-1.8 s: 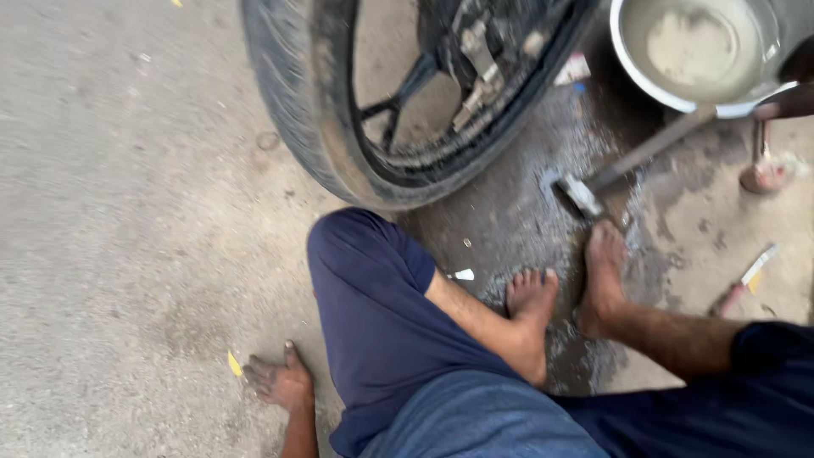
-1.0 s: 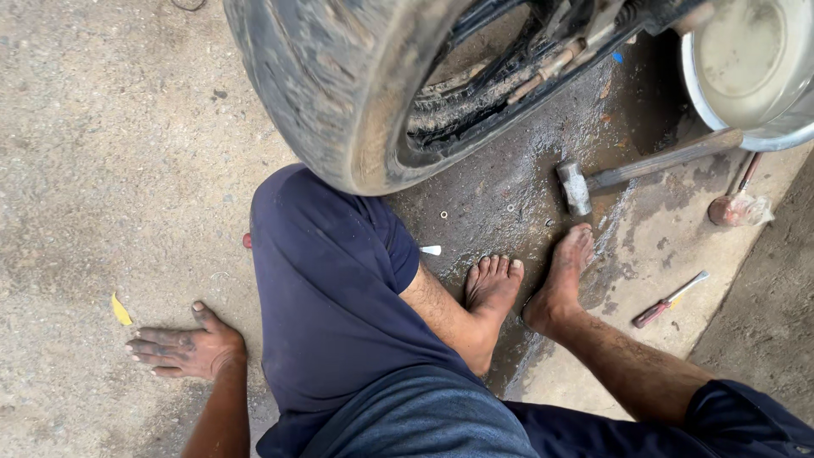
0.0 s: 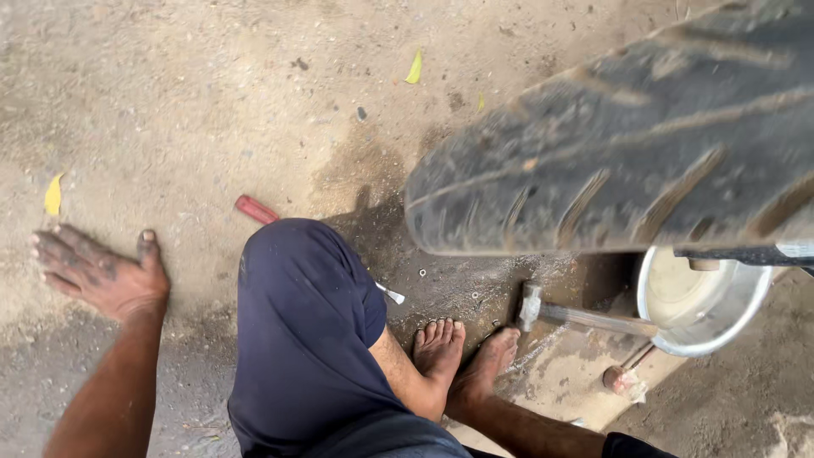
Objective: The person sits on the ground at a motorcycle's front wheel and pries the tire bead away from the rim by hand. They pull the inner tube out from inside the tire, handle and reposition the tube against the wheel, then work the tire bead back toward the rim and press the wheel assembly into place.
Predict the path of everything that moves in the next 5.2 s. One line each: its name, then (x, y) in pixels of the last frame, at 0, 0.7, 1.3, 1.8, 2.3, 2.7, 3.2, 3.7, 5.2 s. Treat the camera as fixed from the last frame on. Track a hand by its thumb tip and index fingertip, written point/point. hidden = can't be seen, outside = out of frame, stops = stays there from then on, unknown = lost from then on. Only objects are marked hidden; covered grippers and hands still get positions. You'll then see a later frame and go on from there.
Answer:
motorcycle front wheel with black tire: (636, 159) (636, 159) (584, 119) (578, 115) (575, 98) (614, 72) (643, 92) (567, 121) (567, 131)
left hand: (153, 225)/(55, 228) (200, 164)/(114, 137) (477, 182)/(417, 52) (472, 172)/(410, 52) (460, 155)/(417, 34) (466, 144)/(398, 34) (640, 47)/outside (464, 150)/(439, 122) (469, 172)/(478, 188)
right hand: (434, 372)/(450, 344) (593, 419)/(616, 370) (484, 236)/(514, 188) (463, 230)/(490, 210) (448, 229)/(457, 195) (482, 220)/(494, 192) (417, 201)/(445, 173) (415, 199)/(420, 163) (483, 229)/(486, 204)

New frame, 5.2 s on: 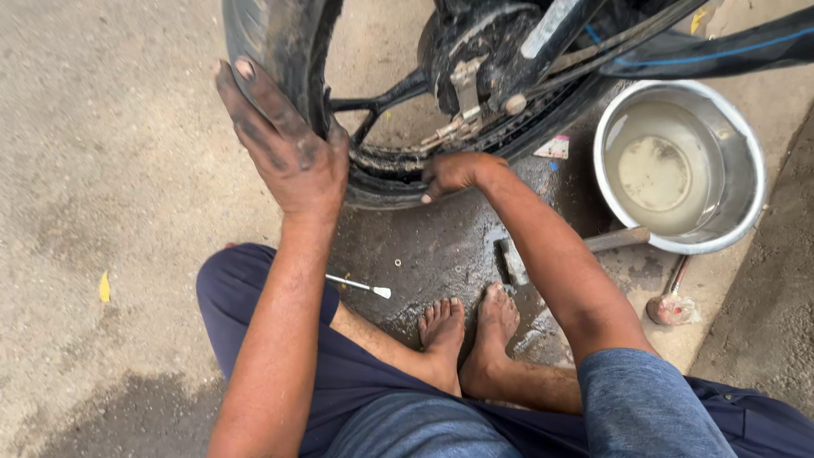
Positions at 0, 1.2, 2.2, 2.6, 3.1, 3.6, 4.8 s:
motorcycle front wheel with black tire: (413, 83) (432, 25) (415, 86) (414, 93) (410, 86) (410, 91) (451, 25)
left hand: (321, 123)/(249, 83) (337, 133)/(238, 91) (333, 133)/(244, 97) (374, 151)/(312, 187) (370, 170)/(315, 193) (370, 171)/(320, 192) (352, 140)/(255, 132)
right hand: (425, 203)/(427, 187) (328, 163)/(326, 133) (377, 211)/(391, 180) (389, 199)/(398, 182) (373, 195)/(368, 187) (374, 198)/(364, 186) (350, 184)/(344, 165)

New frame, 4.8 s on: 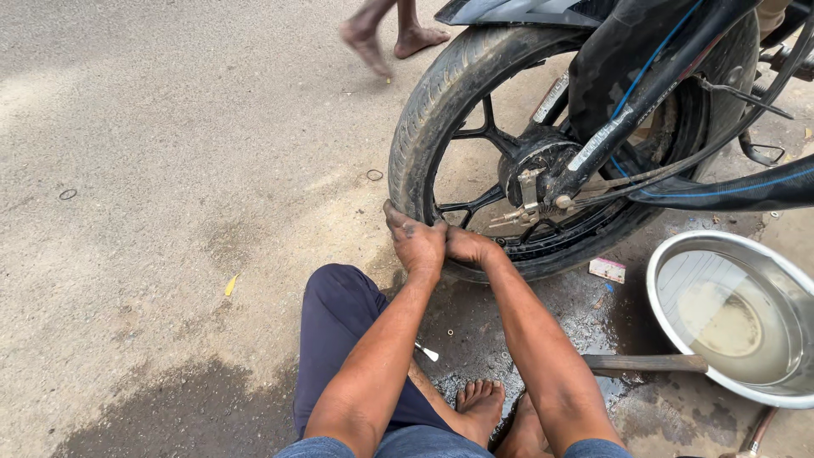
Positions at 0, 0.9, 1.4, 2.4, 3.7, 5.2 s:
motorcycle front wheel with black tire: (528, 159) (522, 170) (518, 162) (499, 180) (499, 182) (503, 173)
left hand: (442, 219)/(380, 200) (441, 224)/(381, 205) (427, 214)/(393, 193) (435, 215)/(386, 172) (435, 204)/(384, 163) (419, 217)/(394, 195)
right hand: (431, 257)/(428, 245) (462, 280)/(474, 267) (483, 291)/(498, 277) (429, 264)/(437, 251) (452, 284)/(470, 275) (475, 295)/(489, 275)

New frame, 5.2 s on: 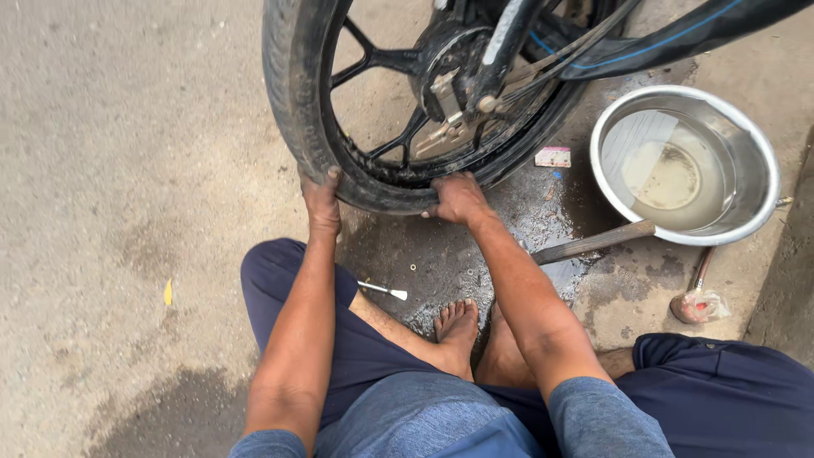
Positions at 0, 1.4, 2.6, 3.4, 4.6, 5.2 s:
motorcycle front wheel with black tire: (420, 79) (422, 72) (405, 78) (404, 100) (412, 99) (414, 95)
left hand: (337, 159)/(305, 140) (334, 133)/(274, 96) (305, 64)/(245, 50) (336, 149)/(264, 123) (342, 144)/(271, 114) (348, 146)/(273, 120)
right hand: (427, 220)/(437, 194) (400, 216)/(414, 204) (350, 207)/(367, 187) (392, 220)/(400, 197) (392, 224)/(409, 204) (394, 220)/(400, 200)

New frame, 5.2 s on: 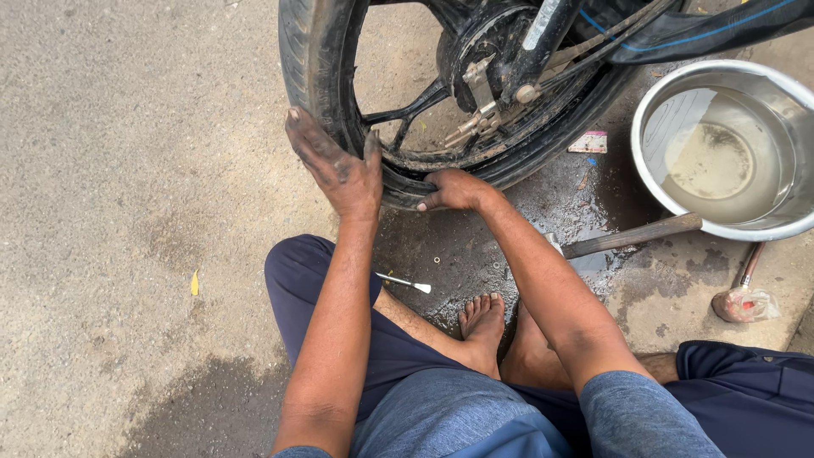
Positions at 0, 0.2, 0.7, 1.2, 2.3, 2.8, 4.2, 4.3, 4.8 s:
motorcycle front wheel with black tire: (443, 79) (439, 67) (454, 25) (453, 42) (440, 76) (439, 94) (470, 38) stops
left hand: (373, 137)/(295, 113) (375, 146)/(287, 120) (349, 142)/(328, 116) (373, 57)/(273, 3) (362, 139)/(293, 108) (366, 141)/(293, 108) (359, 55)/(291, 42) outside (379, 138)/(301, 117)
right hand: (419, 212)/(425, 189) (439, 205)/(442, 184) (475, 195)/(482, 175) (361, 185)/(376, 168) (409, 207)/(430, 203) (396, 208)/(402, 189) (412, 190)/(426, 165) (383, 181)/(399, 157) (382, 176)/(384, 158)

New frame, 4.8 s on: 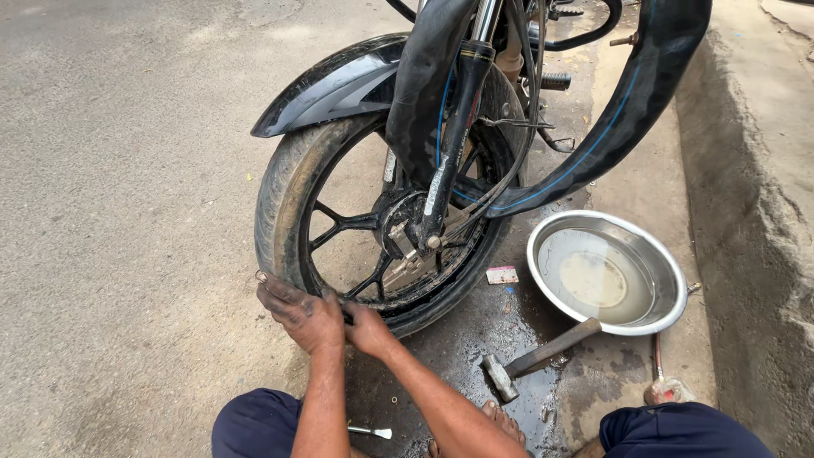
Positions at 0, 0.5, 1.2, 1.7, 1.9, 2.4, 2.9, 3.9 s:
motorcycle front wheel with black tire: (392, 216) (393, 218) (382, 251) (383, 254) (382, 258) (392, 255) (387, 248) (363, 255)
left hand: (331, 292)/(265, 281) (332, 293)/(266, 281) (319, 288)/(258, 267) (355, 301)/(305, 341) (363, 315)/(333, 354) (371, 324)/(327, 361) (335, 312)/(300, 305) (266, 312)/(255, 292)
right hand: (335, 325)/(337, 310) (359, 341)/(367, 333) (386, 354)/(401, 336) (383, 349)/(392, 334) (389, 346)/(391, 336) (422, 342)/(426, 325) (426, 333)/(427, 312) (310, 338)/(326, 307)

